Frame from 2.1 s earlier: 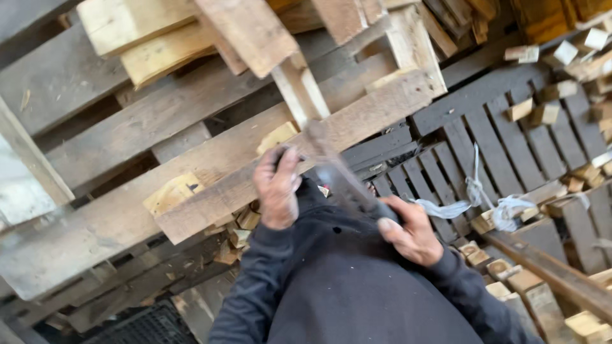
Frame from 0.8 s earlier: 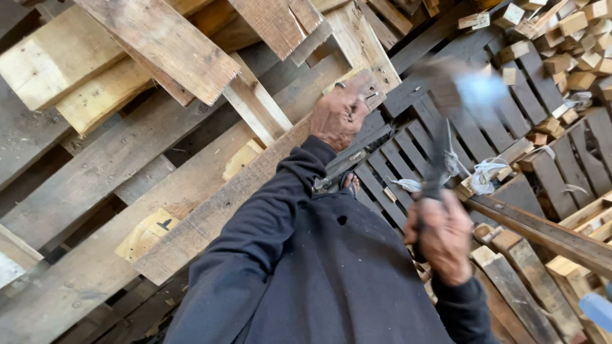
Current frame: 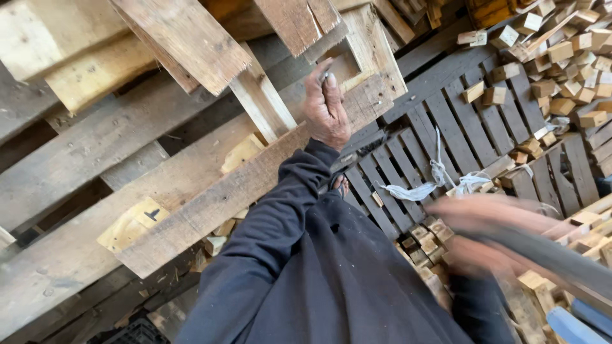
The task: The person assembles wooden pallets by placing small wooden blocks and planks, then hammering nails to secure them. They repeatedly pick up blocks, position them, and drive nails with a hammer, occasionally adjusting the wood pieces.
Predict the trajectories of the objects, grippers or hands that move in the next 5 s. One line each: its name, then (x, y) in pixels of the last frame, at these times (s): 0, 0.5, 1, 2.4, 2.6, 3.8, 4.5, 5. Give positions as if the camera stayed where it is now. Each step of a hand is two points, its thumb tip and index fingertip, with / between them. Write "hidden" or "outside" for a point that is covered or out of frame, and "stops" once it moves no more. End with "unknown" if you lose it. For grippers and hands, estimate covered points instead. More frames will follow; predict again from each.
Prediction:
claw hammer with black grip: (564, 263) (547, 262) (309, 200) (552, 225) (428, 145) (456, 110) (393, 99) (283, 11)
bunch of nails: (325, 76) (320, 87) (305, 101) (329, 81) (313, 68) hidden hidden hidden
long narrow wooden plank: (260, 176) (260, 176) (260, 176) (260, 176) (260, 176) (260, 176) (260, 176) (261, 160)
left hand: (332, 79)/(334, 65) (334, 78)/(330, 86) (318, 92)/(315, 96) (341, 72)/(340, 59) (318, 63)/(322, 59) (313, 53)/(317, 50) (267, 36)/(276, 34) (255, 203)/(211, 155)
right hand: (497, 233)/(487, 227) (500, 234)/(484, 230) (360, 220)/(366, 211) (510, 250)/(489, 214) (437, 178)/(424, 182) (429, 177)/(420, 179) (387, 165)/(385, 174) (261, 79)/(268, 50)

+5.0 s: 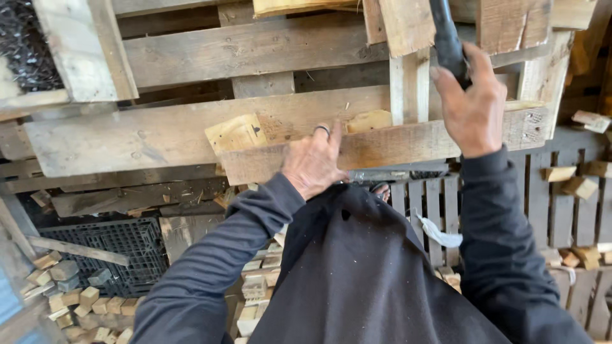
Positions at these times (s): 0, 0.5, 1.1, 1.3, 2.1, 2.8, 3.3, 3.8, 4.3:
claw hammer with black grip: (442, 19) (445, 61) (445, 61) (445, 61) (445, 61) (425, 8) (449, 53) (433, 157) (418, 169)
bunch of nails: hidden hidden hidden hidden hidden (359, 107) (336, 121) (332, 179) (355, 187)
long narrow wooden plank: (382, 146) (383, 143) (385, 131) (386, 130) (387, 135) (383, 139) stops
small yellowish wooden block: (369, 121) (369, 121) (368, 114) (371, 111) (375, 112) (383, 120) stops
left hand: (349, 181)/(335, 120) (346, 167)/(342, 124) (349, 156)/(341, 107) (346, 154)/(345, 107) (359, 161)/(350, 113) (358, 96)/(371, 76) (329, 99)/(339, 95) (325, 162)/(334, 160) (351, 171)/(360, 174)
right hand: (439, 75)/(463, 50) (416, 202)/(420, 186) (357, 145)/(380, 96) (363, 143)/(376, 102) (369, 157)/(392, 108) (435, 60)/(457, 25) (433, 124)/(445, 110) (420, 251)/(415, 236) (419, 257)/(415, 245)

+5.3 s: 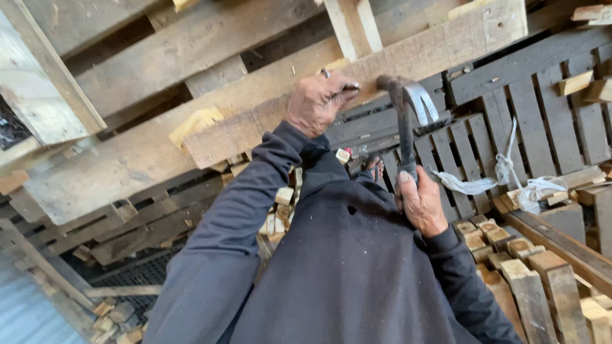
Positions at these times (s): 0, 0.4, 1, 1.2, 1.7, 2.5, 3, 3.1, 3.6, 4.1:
claw hammer with black grip: (405, 139) (442, 159) (399, 140) (604, 193) outside (403, 125) (411, 121) (419, 113) (448, 100) (504, 50)
left hand: (355, 93)/(356, 87) (359, 95)/(363, 89) (309, 48)/(312, 42) (310, 46)/(312, 42) (308, 41)/(310, 42) (316, 28)/(314, 40) (346, 49)/(343, 47) (351, 56)/(350, 50) (347, 55)/(349, 43) (288, 30)/(288, 37)
right hand: (404, 175)/(400, 180) (421, 201)/(414, 192) (404, 187)/(406, 185) (545, 227)/(498, 203) (561, 202)/(540, 201) (415, 157)/(408, 160) (414, 156)/(413, 162) (416, 155)/(415, 165) (447, 151)/(440, 153) (508, 121)/(502, 142)

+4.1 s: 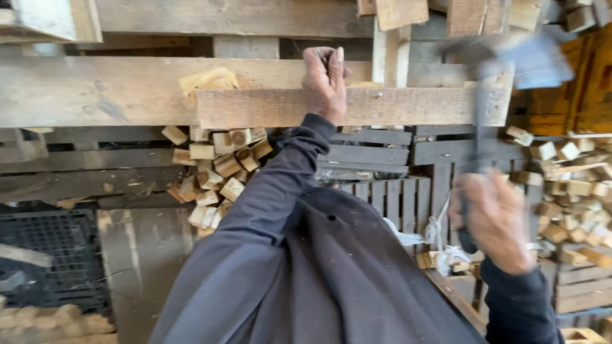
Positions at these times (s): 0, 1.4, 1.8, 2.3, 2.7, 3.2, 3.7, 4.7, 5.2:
claw hammer with black grip: (481, 139) (436, 149) (395, 154) (397, 163) (399, 179) (425, 177) (440, 167) (391, 101) hidden
bunch of nails: hidden (334, 66) (332, 108) (322, 91) (314, 77) (304, 60) (305, 55) hidden hidden
left hand: (334, 50)/(330, 55) (329, 35)/(330, 42) (340, 80)/(341, 88) (354, 102)/(355, 91) (360, 112)/(362, 105) (314, 43)/(312, 36) (313, 44)/(305, 45) (298, 28)/(305, 41) (223, 124)/(173, 78)
right hand: (475, 190)/(464, 205) (420, 196)/(411, 197) (386, 179)/(384, 186) (387, 192)/(383, 200) (391, 205)/(391, 207) (402, 194)/(401, 193) (425, 181)/(421, 182) (391, 148)/(387, 158) (401, 40)/(408, 34)

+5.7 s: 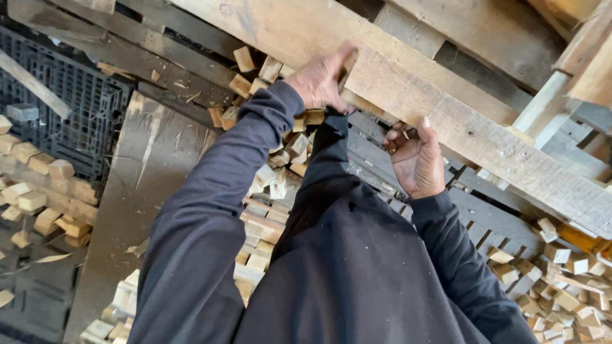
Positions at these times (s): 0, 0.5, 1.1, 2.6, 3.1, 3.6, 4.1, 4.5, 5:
yellowish wooden block with black mark: (368, 81) (368, 92) (378, 71) (384, 65) (380, 64) (378, 67) (380, 64) (382, 64) (395, 63)
left hand: (348, 110)/(361, 45) (335, 75)/(333, 74) (346, 81)/(342, 76) unknown
right hand: (431, 125)/(411, 125) (375, 134)/(405, 109) (362, 95)/(361, 80) (372, 91)/(360, 81) (366, 93)/(368, 75) (359, 98)/(365, 66) (358, 98)/(370, 64) (363, 100)/(370, 71) (456, 184)/(460, 169)

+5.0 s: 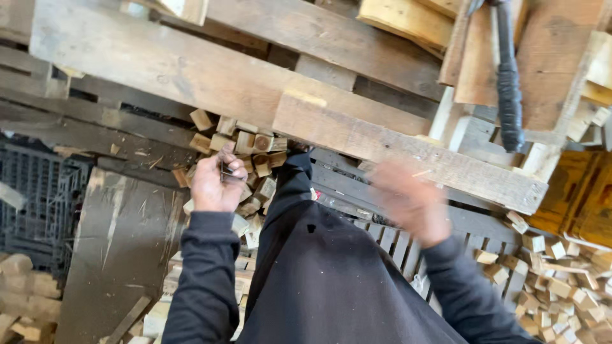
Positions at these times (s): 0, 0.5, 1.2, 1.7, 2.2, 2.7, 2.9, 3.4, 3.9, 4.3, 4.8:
claw hammer with black grip: (506, 67) (515, 45) (353, 158) (355, 158) (377, 160) (421, 145) (484, 216) (530, 176) (404, 158) (349, 151) (380, 162)
bunch of nails: (228, 172) (303, 138) (284, 144) hidden hidden hidden hidden hidden hidden hidden hidden
left hand: (222, 146)/(231, 141) (286, 118)/(294, 112) (274, 116)/(283, 123) (308, 95)/(306, 93) (315, 107)/(313, 101) (299, 88)/(300, 81) (271, 61)/(273, 60) (266, 71)/(264, 77) (258, 74)/(258, 75) (256, 70)/(258, 72) (284, 99)/(283, 94)
right hand: (385, 187)/(382, 173) (496, 93)/(502, 91) (357, 196)/(361, 191) (361, 200)/(364, 201) (378, 207)/(377, 203) (408, 204)/(401, 186) (413, 213)/(405, 177) (446, 185)/(439, 175) (477, 197)/(461, 177) (357, 183)/(363, 184) (374, 196)/(377, 193)

